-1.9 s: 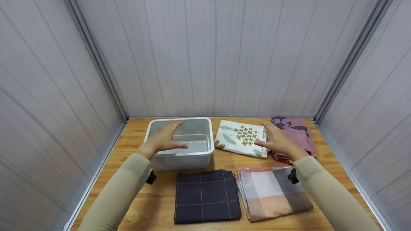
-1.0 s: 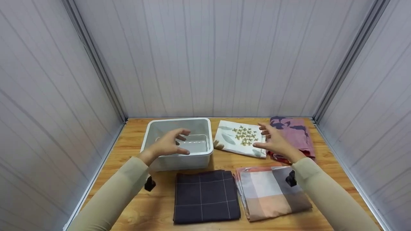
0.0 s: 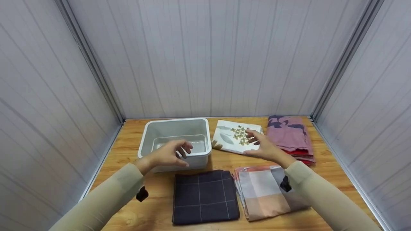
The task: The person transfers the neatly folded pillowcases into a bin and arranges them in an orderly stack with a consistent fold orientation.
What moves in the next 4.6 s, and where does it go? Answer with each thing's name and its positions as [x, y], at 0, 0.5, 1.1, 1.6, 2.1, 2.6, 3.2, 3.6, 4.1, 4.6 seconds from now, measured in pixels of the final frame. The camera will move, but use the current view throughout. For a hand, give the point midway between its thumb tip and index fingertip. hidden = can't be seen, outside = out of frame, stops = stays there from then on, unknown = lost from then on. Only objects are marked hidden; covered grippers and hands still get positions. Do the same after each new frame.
left hand: [189, 157] [189, 167] [187, 176] [185, 178] [183, 180] [181, 179] [181, 181] stops
right hand: [242, 141] [237, 146] [233, 153] [230, 157] [227, 162] [223, 167] [220, 170] [220, 172] [220, 176] [221, 179]

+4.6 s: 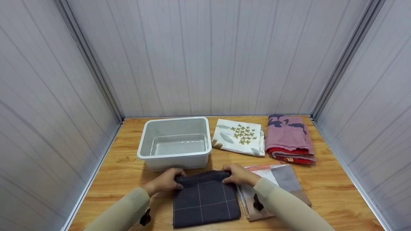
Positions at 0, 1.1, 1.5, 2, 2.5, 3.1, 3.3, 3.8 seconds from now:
dark navy grid-patterned pillowcase: [206, 198] [208, 195] [209, 189] [209, 176] [215, 166] [220, 162] stops
left hand: [182, 183] [183, 179] [185, 176] [188, 164] [199, 151] [213, 144] [215, 144] [215, 137]
right hand: [221, 179] [221, 170] [224, 167] [228, 159] [234, 154] [230, 152] [226, 152] [225, 149]

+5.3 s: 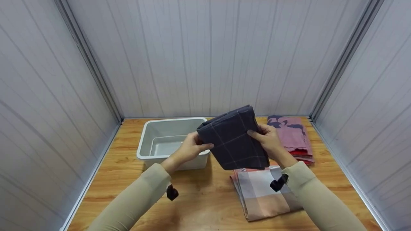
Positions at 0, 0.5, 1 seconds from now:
dark navy grid-patterned pillowcase: [234, 139] [229, 145] [223, 153]
right hand: [246, 129] [242, 136] [243, 134]

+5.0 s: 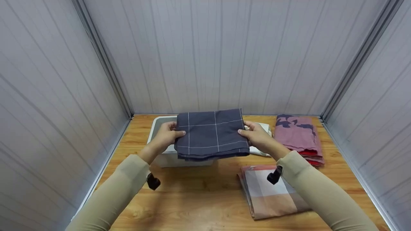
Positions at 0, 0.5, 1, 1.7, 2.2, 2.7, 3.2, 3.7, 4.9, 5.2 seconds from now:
dark navy grid-patterned pillowcase: [211, 134] [207, 128] [202, 126] [191, 120] [185, 121] [183, 127] [183, 130] [182, 130] [189, 140] [189, 140]
left hand: [183, 128] [178, 124] [173, 120] [164, 113] [159, 116] [158, 120] [156, 123] [155, 123] [175, 123] [183, 124]
right hand: [234, 126] [230, 125] [225, 123] [217, 117] [211, 117] [208, 122] [206, 125] [204, 125] [223, 123] [229, 124]

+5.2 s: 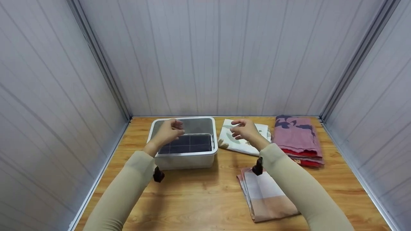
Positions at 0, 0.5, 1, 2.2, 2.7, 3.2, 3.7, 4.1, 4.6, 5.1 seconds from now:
left hand: [182, 127] [196, 132] [207, 141] [211, 150] [211, 152] [211, 151] [211, 151] [211, 151] [211, 152] [211, 146]
right hand: [228, 126] [236, 128] [244, 133] [259, 149] [262, 159] [260, 166] [256, 168] [255, 171] [256, 174] [257, 175]

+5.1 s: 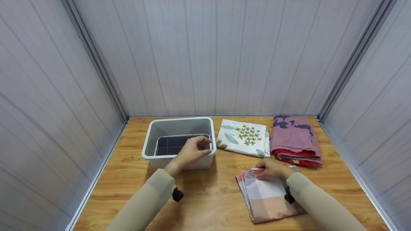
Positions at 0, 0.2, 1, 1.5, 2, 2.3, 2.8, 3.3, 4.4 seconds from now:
pink, gray and white plaid pillowcase: [275, 194] [275, 194] [268, 183] [268, 180] [266, 176] [263, 174] [261, 168] [256, 165] [246, 160]
left hand: [209, 147] [213, 145] [228, 153] [235, 162] [237, 173] [237, 174] [233, 166] [233, 155] [240, 141]
right hand: [256, 176] [256, 174] [259, 163] [263, 160] [263, 157] [263, 153] [264, 149] [267, 149] [251, 138]

